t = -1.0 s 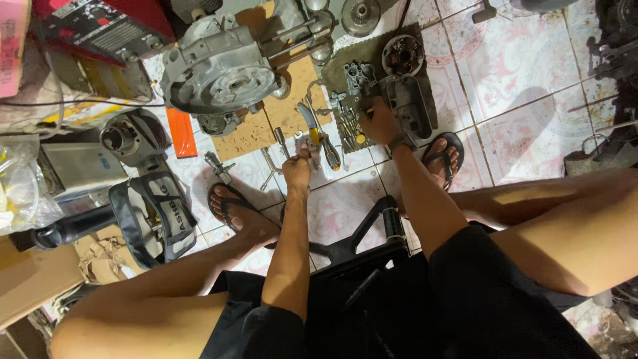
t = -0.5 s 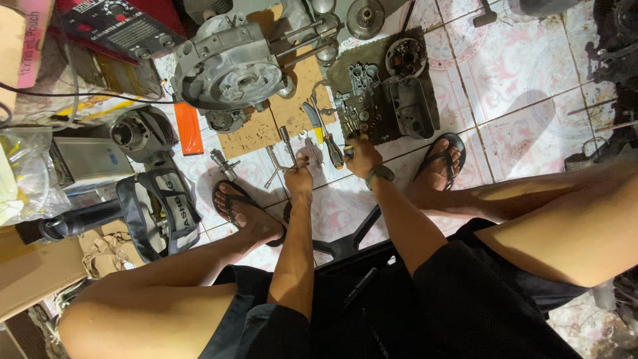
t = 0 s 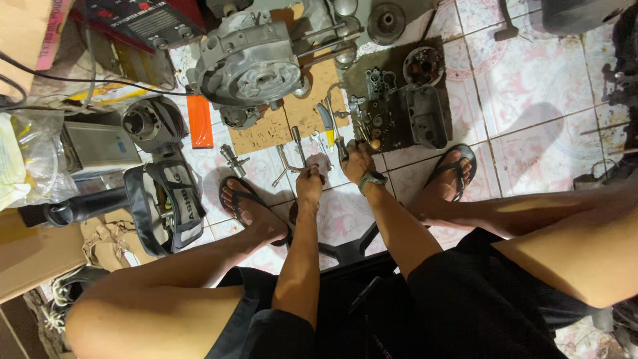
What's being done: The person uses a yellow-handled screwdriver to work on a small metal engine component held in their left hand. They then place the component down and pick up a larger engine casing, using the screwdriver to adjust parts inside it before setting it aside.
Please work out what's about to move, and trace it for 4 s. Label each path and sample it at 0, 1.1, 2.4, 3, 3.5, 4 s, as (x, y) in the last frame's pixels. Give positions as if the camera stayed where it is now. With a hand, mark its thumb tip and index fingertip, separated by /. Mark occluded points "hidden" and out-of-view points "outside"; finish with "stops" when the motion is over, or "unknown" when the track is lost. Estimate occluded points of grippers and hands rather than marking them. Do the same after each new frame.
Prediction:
left hand: (314, 167)/(318, 167) (306, 154)/(323, 172) (153, 168)/(224, 113) (285, 141)/(326, 162) (290, 138)/(320, 155) (282, 137)/(333, 160)
right hand: (345, 161)/(349, 145) (335, 148)/(339, 136) (300, 120)/(291, 106) (316, 132)/(298, 138) (303, 143)/(293, 139) (307, 155)/(293, 142)

